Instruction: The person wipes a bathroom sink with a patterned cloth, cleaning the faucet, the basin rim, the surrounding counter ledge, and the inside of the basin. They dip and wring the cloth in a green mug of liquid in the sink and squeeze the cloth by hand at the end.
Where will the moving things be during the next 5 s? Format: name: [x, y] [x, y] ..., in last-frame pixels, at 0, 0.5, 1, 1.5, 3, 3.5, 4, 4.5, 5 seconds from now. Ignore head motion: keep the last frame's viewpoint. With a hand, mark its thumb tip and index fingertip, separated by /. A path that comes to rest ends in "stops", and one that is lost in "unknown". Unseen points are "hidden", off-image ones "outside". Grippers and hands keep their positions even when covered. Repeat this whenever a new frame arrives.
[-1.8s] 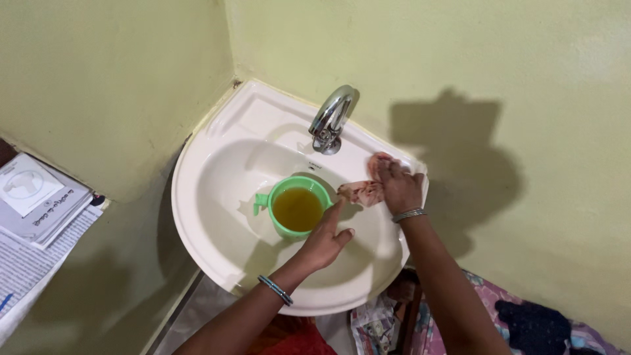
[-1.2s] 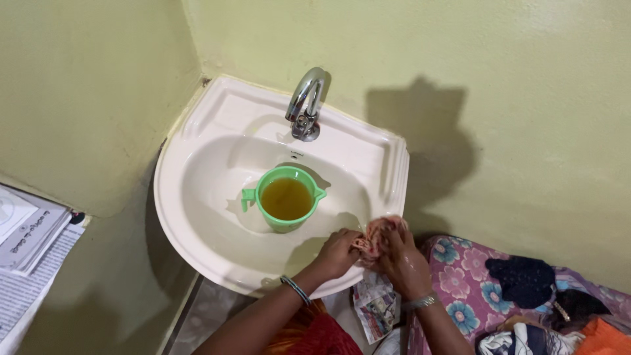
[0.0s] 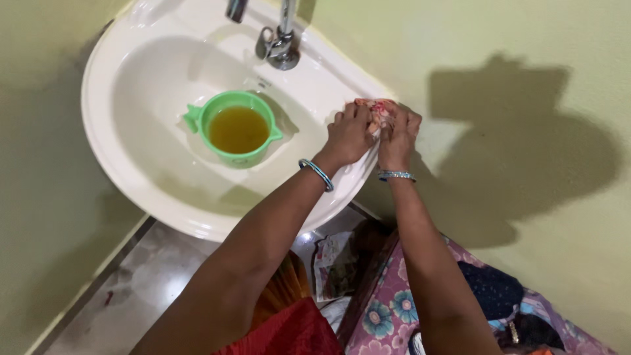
red and beige patterned cloth: [379, 112] [338, 165] [257, 186] [172, 132] [248, 13] [198, 37] outside [174, 32] [145, 3]
left hand: [371, 135]/[367, 112] [335, 197]/[339, 176] [241, 209]/[241, 194] [173, 143]/[164, 124] [171, 87]/[162, 56] [180, 100]/[160, 59] [173, 100]/[152, 62] [161, 95]/[140, 53] [157, 93]/[125, 51]
right hand: [386, 126]/[389, 105] [342, 171]/[345, 155] [281, 211]/[264, 182] [196, 170]/[183, 144] [206, 21]/[226, 2] [199, 57]/[198, 53] outside [184, 56]/[172, 52] outside

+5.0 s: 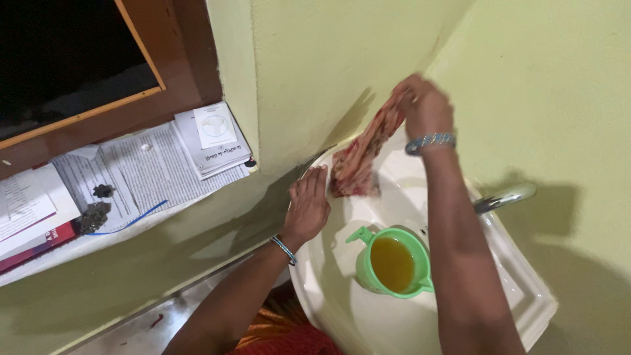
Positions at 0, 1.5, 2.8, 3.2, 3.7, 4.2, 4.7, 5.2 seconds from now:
red and beige patterned cloth: [365, 151] [347, 183] [423, 167] [431, 159] [440, 178] [420, 182] [449, 272] [607, 124]
left hand: [325, 202]/[322, 167] [323, 202]/[322, 169] [399, 192]/[401, 164] [437, 188]/[428, 149] [428, 195]/[451, 174] [422, 195]/[427, 195] [443, 248]/[453, 235] [450, 256]/[460, 245]
right hand: [405, 95]/[399, 92] [342, 153]/[339, 142] [413, 209]/[423, 198] [418, 242]/[427, 232] [431, 255]/[432, 243] [438, 268]/[437, 255] [454, 256]/[477, 226] outside

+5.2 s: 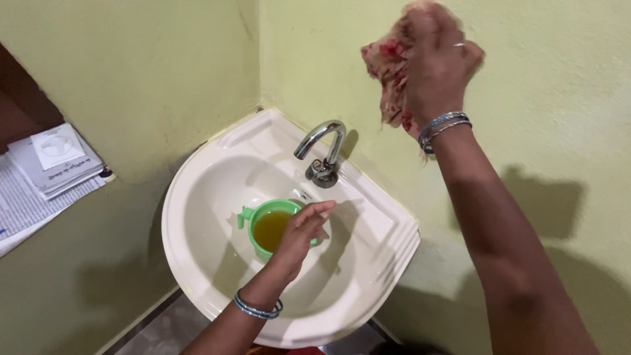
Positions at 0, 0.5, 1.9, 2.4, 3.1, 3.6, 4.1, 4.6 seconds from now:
red and beige patterned cloth: [393, 71] [350, 147] [337, 20] [326, 135] [292, 94] [312, 136] [343, 133] [313, 42]
left hand: [323, 217]/[334, 205] [280, 226]/[290, 217] [294, 209]/[293, 190] [278, 209]/[274, 191] [288, 214]/[285, 198] [271, 213]/[269, 196] [274, 217]/[272, 200] [247, 214]/[246, 196]
right hand: [423, 57]/[417, 22] [353, 173]/[339, 153] [353, 14]/outside [342, 148]/[320, 136] [319, 127]/[291, 95] [321, 138]/[300, 133] [341, 128]/[343, 119] [318, 72]/[306, 49]

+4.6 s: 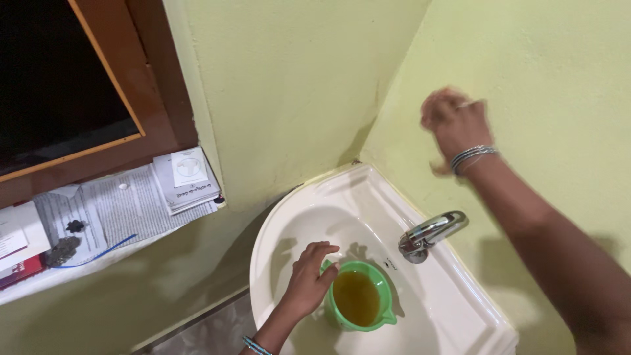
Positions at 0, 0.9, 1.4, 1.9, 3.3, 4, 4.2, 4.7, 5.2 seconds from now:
red and beige patterned cloth: [437, 113] [383, 95] [377, 88] [360, 160] [299, 108] [273, 197] [268, 201] [357, 195] [331, 196]
left hand: [335, 268]/[336, 248] [308, 262]/[306, 241] [313, 265]/[314, 243] [299, 267]/[299, 245] [261, 266]/[240, 231] [233, 279]/[213, 246] [238, 288]/[224, 255] [274, 294]/[266, 265] [257, 296]/[246, 266]
right hand: [434, 142]/[428, 118] [356, 115]/[382, 90] [363, 100]/[388, 78] [339, 166]/[358, 153] [317, 115]/[328, 93] [248, 198]/[288, 183] [260, 197]/[286, 179] [357, 196]/[365, 183] [319, 202]/[333, 182]

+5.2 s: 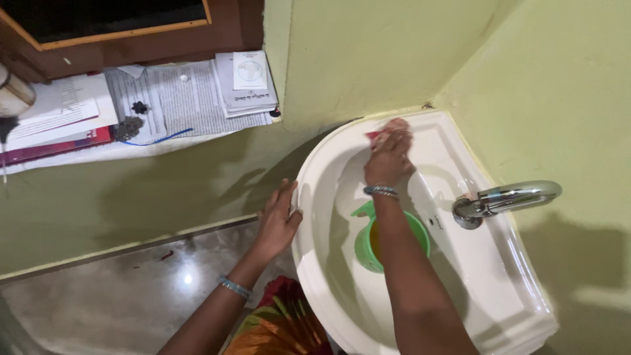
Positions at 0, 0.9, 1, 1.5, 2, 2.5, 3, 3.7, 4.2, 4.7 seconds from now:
red and beige patterned cloth: [392, 134] [359, 294] [411, 292] [392, 285] [377, 260] [375, 224] [344, 271] [365, 197] [391, 315] [353, 257]
green plastic mug: [380, 242] [380, 242] [380, 242] [388, 234] [386, 174] [425, 135] [451, 134] stops
left hand: [299, 213]/[294, 182] [342, 315]/[350, 294] [361, 299]/[365, 271] [373, 257]/[374, 236] [370, 203]/[362, 190] [413, 162]/[405, 148] [429, 155]/[439, 115] [337, 274]/[340, 259] [341, 266]/[341, 262] [339, 271]/[339, 268]
right hand: [378, 138]/[399, 119] [362, 312]/[351, 300] [397, 316]/[395, 302] [381, 307]/[370, 289] [340, 235]/[343, 223] [373, 238]/[370, 214] [346, 286]/[346, 270] [375, 213]/[370, 191] [406, 333]/[387, 312] [346, 247]/[347, 256]

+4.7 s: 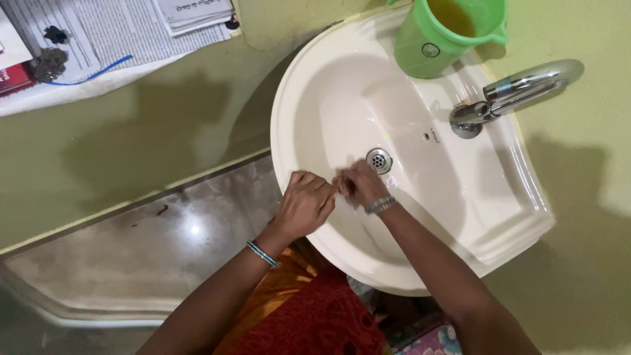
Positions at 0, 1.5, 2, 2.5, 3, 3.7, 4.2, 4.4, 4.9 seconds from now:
red and beige patterned cloth: [347, 183] [335, 88] [403, 162] [389, 245] [384, 183] [310, 127] [350, 130] [346, 185] [349, 219]
left hand: [332, 197]/[332, 194] [332, 206]/[335, 173] [330, 198]/[336, 167] [328, 190]/[335, 162] [327, 189]/[334, 163] [339, 202]/[332, 163] [338, 193]/[332, 158] [341, 193]/[331, 155] [333, 204]/[321, 159]
right hand: [338, 174]/[341, 183] [327, 92]/[332, 86] [406, 160]/[408, 155] [406, 259]/[392, 229] [428, 175]/[425, 159] [305, 140]/[304, 122] [346, 137]/[346, 122] [341, 199]/[340, 186] [347, 230]/[341, 219]

